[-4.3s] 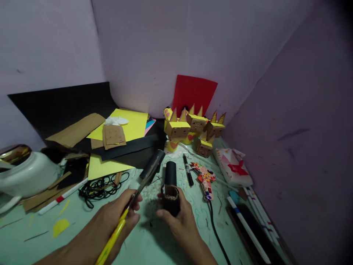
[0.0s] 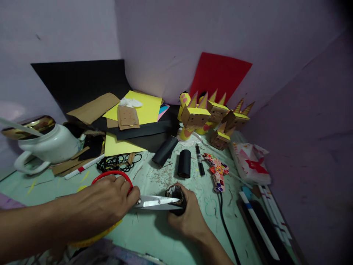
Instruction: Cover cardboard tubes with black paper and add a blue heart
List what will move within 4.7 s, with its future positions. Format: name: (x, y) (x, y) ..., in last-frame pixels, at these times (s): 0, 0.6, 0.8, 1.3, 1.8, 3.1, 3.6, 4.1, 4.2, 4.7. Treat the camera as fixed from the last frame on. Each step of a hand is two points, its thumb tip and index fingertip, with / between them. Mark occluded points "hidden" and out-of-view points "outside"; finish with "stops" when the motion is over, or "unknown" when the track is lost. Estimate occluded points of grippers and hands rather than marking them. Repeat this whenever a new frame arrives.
short black paper-covered tube: (176, 200) (175, 201) (175, 200) (174, 200) (175, 202) (176, 195) (175, 192) (174, 199) (173, 198) (172, 199)
left hand: (117, 198)/(129, 200) (115, 199)/(128, 199) (118, 192)/(133, 191) (123, 194)/(136, 188) (124, 193)/(131, 195) (109, 220)/(131, 210) unknown
right hand: (172, 214)/(172, 204) (169, 215)/(169, 205) (166, 217)/(171, 204) (169, 215)/(169, 204) (170, 215)/(170, 205) (170, 199)/(170, 191) (170, 194)/(171, 184) (159, 216)/(161, 199) (162, 217)/(163, 206) (164, 214)/(163, 206)

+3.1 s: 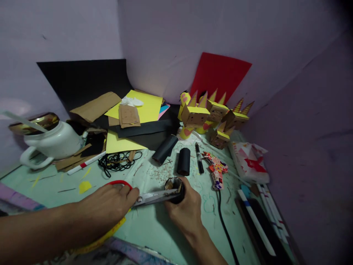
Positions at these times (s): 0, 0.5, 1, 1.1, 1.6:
scissors with red and yellow handles: (137, 200) (135, 197) (134, 194) (134, 194) (134, 198)
right hand: (170, 195)/(169, 187) (169, 190)/(170, 181) (158, 210)/(160, 194) (161, 211)/(162, 201) (164, 209)/(162, 202)

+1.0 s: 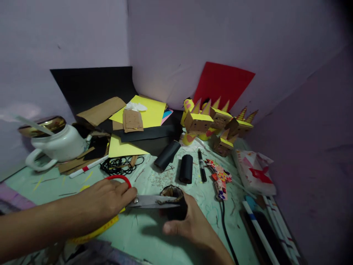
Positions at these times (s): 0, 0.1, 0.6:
right hand: (159, 220)/(161, 203) (162, 222)/(163, 210) (164, 219)/(163, 211)

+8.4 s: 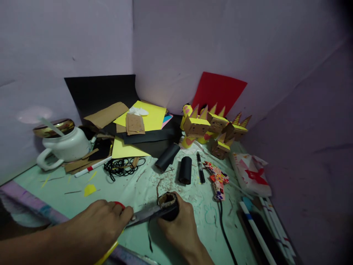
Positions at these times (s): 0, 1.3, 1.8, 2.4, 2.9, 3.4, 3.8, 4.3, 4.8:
scissors with red and yellow handles: (131, 219) (132, 212) (136, 213) (137, 213) (142, 213) (140, 199) (141, 199) (140, 204) (141, 204)
short black paper-covered tube: (169, 206) (169, 214) (168, 211) (168, 210) (164, 214) (175, 198) (172, 197) (168, 202) (168, 203)
left hand: (105, 227)/(122, 228) (117, 209)/(124, 216) (116, 217)/(129, 218) (117, 217)/(132, 216) (124, 213)/(138, 212) (119, 209)/(141, 201) (119, 210)/(140, 202) (118, 205)/(135, 205) (117, 209)/(136, 211)
right hand: (163, 217)/(160, 208) (154, 225)/(161, 217) (159, 222)/(162, 216) (160, 222)/(160, 215) (157, 225)/(157, 216) (165, 205)/(168, 195) (166, 204)/(169, 181) (160, 213)/(163, 187) (161, 214)/(166, 189)

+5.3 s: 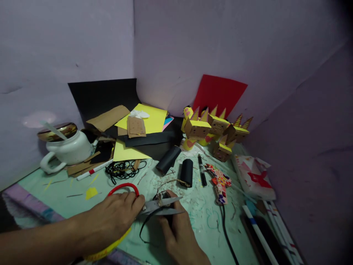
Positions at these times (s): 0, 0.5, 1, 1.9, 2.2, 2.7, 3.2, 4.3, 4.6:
scissors with red and yellow handles: (143, 208) (138, 164) (133, 148) (135, 150) stops
short black paper-covered tube: (165, 207) (181, 199) (187, 192) (188, 196) (166, 191) (162, 179) (172, 187) (173, 193) (173, 191)
short black paper-covered tube: (186, 173) (186, 173) (186, 173) (186, 173) (186, 173) (186, 171) (191, 196) (188, 196) (192, 191)
left hand: (122, 210)/(138, 207) (128, 170)/(137, 170) (134, 153)/(132, 147) (148, 201)/(157, 194) (171, 201)/(174, 184) (167, 190)/(168, 175) (171, 200)/(175, 185) (180, 196)/(176, 200) (177, 193)/(177, 197)
right hand: (162, 218)/(164, 193) (169, 206)/(172, 188) (177, 200)/(181, 184) (178, 199)/(180, 182) (178, 205)/(178, 175) (181, 172)/(187, 163) (182, 203)/(184, 186) (188, 189)/(180, 190) (193, 186)/(187, 186)

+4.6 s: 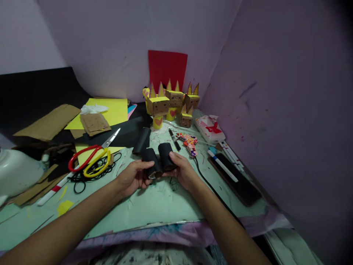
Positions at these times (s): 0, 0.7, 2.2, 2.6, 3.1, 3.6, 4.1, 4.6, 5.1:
short black paper-covered tube: (152, 164) (152, 164) (127, 143) (137, 155) (146, 165) (154, 152) stops
short black paper-covered tube: (167, 157) (155, 142) (170, 146) (164, 142) (163, 160) (168, 152) (167, 151) (172, 150) hidden
left hand: (155, 164)/(156, 168) (156, 163)/(156, 168) (135, 151)/(128, 150) (141, 162)/(133, 153) (144, 172)/(144, 163) (159, 155)/(159, 159) (147, 160)/(146, 157) (161, 173)/(165, 166) (158, 158)/(157, 158)
right hand: (167, 152)/(163, 155) (177, 149)/(178, 142) (174, 143)/(178, 143) (162, 148)/(168, 140) (156, 167)/(158, 155) (161, 156)/(163, 144) (167, 149)/(162, 149) (175, 147)/(173, 147) unknown

